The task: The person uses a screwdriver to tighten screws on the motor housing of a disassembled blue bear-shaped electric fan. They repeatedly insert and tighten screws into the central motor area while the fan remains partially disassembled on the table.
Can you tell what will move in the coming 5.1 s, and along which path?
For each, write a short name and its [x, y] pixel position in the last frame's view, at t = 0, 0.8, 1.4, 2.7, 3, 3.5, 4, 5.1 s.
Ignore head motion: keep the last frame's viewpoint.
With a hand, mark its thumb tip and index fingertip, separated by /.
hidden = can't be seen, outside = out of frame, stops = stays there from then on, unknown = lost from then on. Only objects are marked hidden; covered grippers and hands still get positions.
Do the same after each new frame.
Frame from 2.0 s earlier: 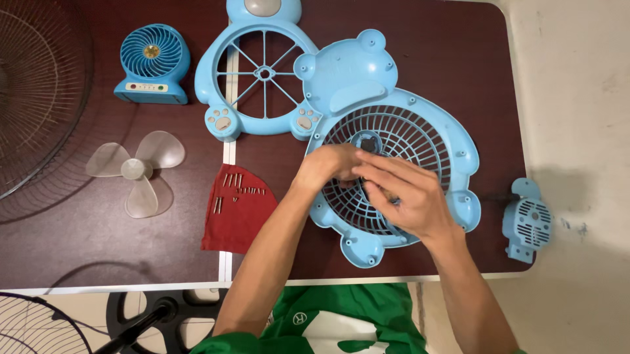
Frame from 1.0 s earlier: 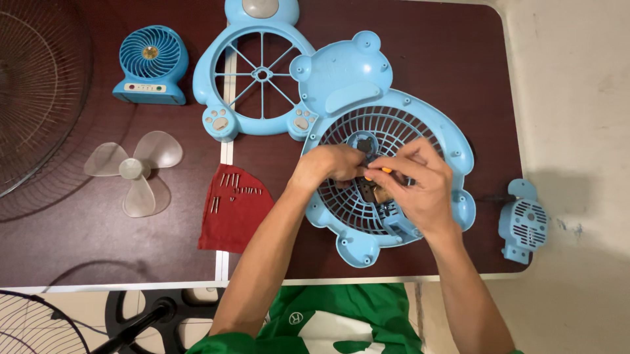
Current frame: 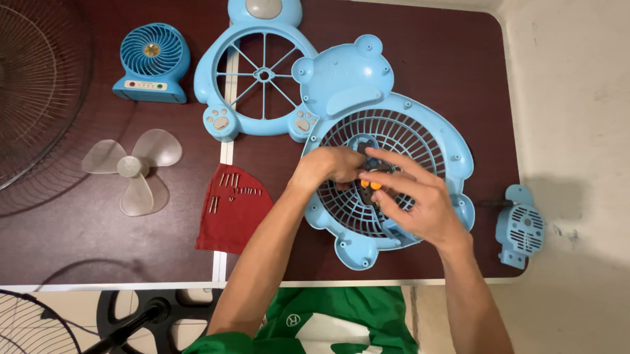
right hand: [376, 194]/[367, 176] [368, 196]/[362, 178] [369, 186]/[369, 167] [371, 191]/[373, 173] [366, 195]/[373, 174] [373, 195]/[372, 173] [382, 190]/[379, 184] [370, 197]/[371, 198]

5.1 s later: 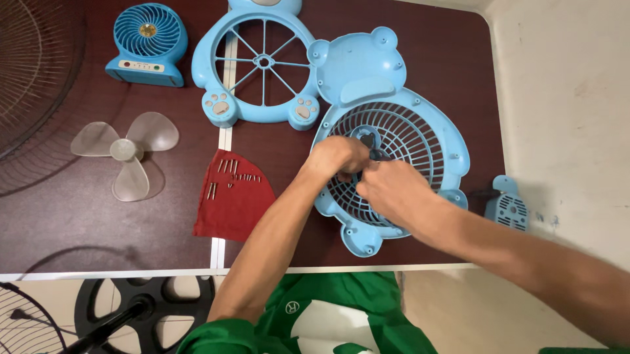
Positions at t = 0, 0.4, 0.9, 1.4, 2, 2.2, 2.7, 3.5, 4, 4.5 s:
orange and black screwdriver: hidden [383, 173] [409, 176] [405, 175] [411, 173] [408, 173] hidden hidden hidden hidden
left hand: [359, 164]/[353, 172] [373, 167]/[353, 175] [373, 164]/[363, 168] [379, 171]/[360, 167] [381, 171]/[373, 162] [380, 172]/[370, 163] [377, 168]/[376, 163] [379, 171]/[376, 160] stops
right hand: [376, 192]/[376, 192] [386, 182]/[383, 166] [416, 181]/[405, 166] [416, 181]/[404, 168] [424, 185]/[404, 169] [422, 186]/[402, 174] [417, 177]/[406, 168] [415, 190]/[408, 178] [410, 191]/[406, 176] [413, 186]/[408, 170]

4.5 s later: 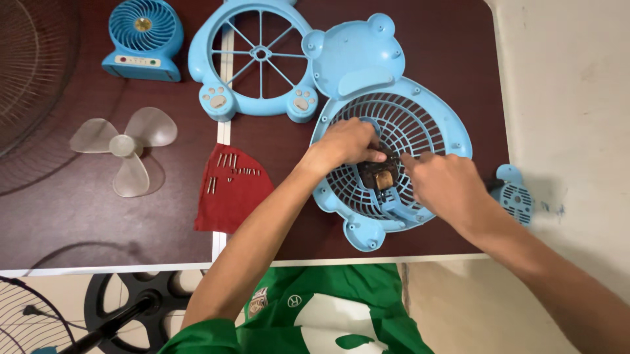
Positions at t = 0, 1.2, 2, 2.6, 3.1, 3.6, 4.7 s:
left hand: [382, 161]/[376, 150] [383, 159]/[370, 160] [377, 158]/[372, 154] [363, 159]/[366, 159] [358, 160]/[366, 158] [361, 161]/[365, 160] [368, 173]/[364, 153]
right hand: [415, 175]/[409, 159] [403, 182]/[395, 175] [376, 178]/[376, 171] [380, 179]/[378, 175] [380, 179]/[378, 176] [382, 178]/[380, 177] [424, 165]/[427, 142]

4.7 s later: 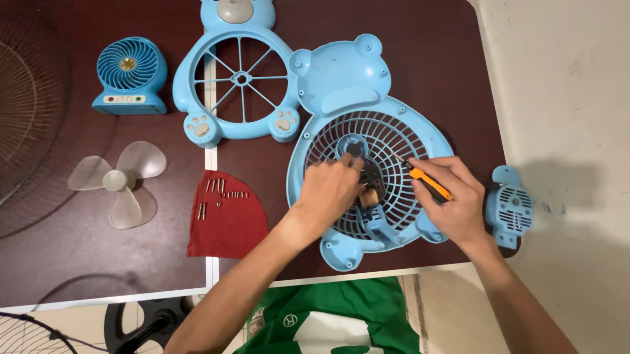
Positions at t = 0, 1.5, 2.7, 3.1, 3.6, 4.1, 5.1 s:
orange and black screwdriver: [428, 183] [387, 171] [405, 196] [405, 212] stops
black fan motor with copper coil: [367, 184] [366, 176] [372, 194] [366, 205] [366, 204] [368, 199] [368, 209]
blue bear-shaped rear fan housing: [364, 164] [368, 151] stops
left hand: [360, 186]/[355, 166] [355, 200]/[351, 153] [346, 199]/[362, 179] [350, 152]/[363, 129] [361, 161]/[371, 155] [362, 175]/[362, 167] [363, 190]/[358, 192]
right hand: [414, 179]/[414, 157] [381, 195]/[382, 157] [388, 214]/[395, 187] [390, 217]/[398, 205] [387, 219]/[397, 204] [388, 218]/[396, 200] [387, 215]/[395, 199]

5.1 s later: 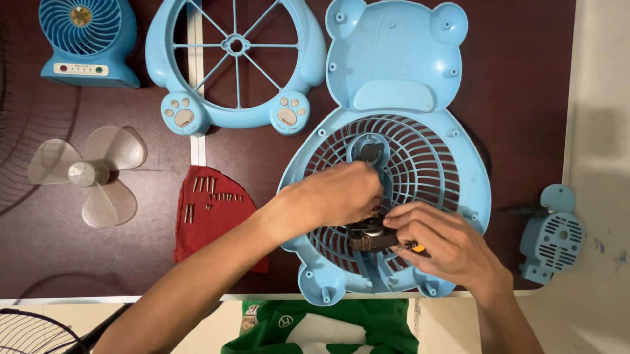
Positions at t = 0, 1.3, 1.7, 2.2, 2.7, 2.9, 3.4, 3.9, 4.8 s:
orange and black screwdriver: [417, 248] [422, 239] [424, 225] [419, 204] [411, 192] [409, 191] [417, 188] [402, 195] [407, 189]
black fan motor with copper coil: [372, 236] [376, 225] [380, 217] [379, 206] [376, 200] stops
left hand: [370, 207]/[363, 206] [365, 199]/[374, 194] [367, 191]/[387, 180] [362, 186]/[367, 187] [348, 222]/[363, 190] [355, 211]/[361, 188] [355, 202]/[358, 184] [357, 199]/[369, 180] [346, 207]/[358, 179]
right hand: [394, 247]/[407, 237] [398, 239]/[416, 231] [399, 233]/[414, 213] [394, 219]/[402, 188] [387, 217]/[408, 188] [388, 214]/[409, 188] [393, 203]/[407, 173] [390, 224]/[394, 177] [388, 221]/[406, 180]

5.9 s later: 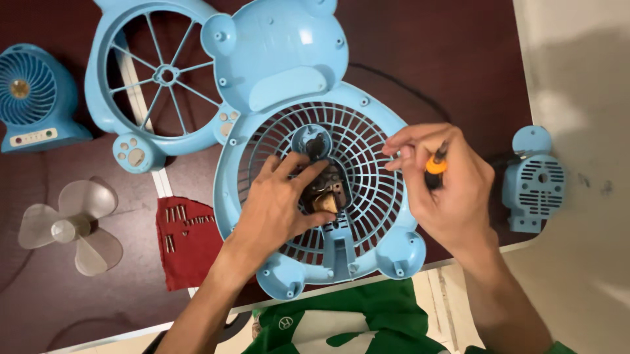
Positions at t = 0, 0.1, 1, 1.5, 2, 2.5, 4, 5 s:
orange and black screwdriver: [436, 165] [435, 162] [421, 169] [357, 181] [349, 192] [351, 192] [349, 190] [347, 178]
left hand: [326, 221]/[325, 162] [327, 220]/[327, 161] [324, 221]/[327, 165] [301, 229]/[314, 160] [292, 214]/[302, 153] [289, 204]/[293, 176] [296, 214]/[297, 186] [299, 204]/[289, 191]
right hand: [406, 144]/[417, 159] [408, 138]/[417, 155] [399, 157]/[408, 162] [346, 212]/[347, 165] [342, 214]/[335, 171] [348, 214]/[340, 172] [341, 214]/[336, 168] [340, 211]/[338, 166]

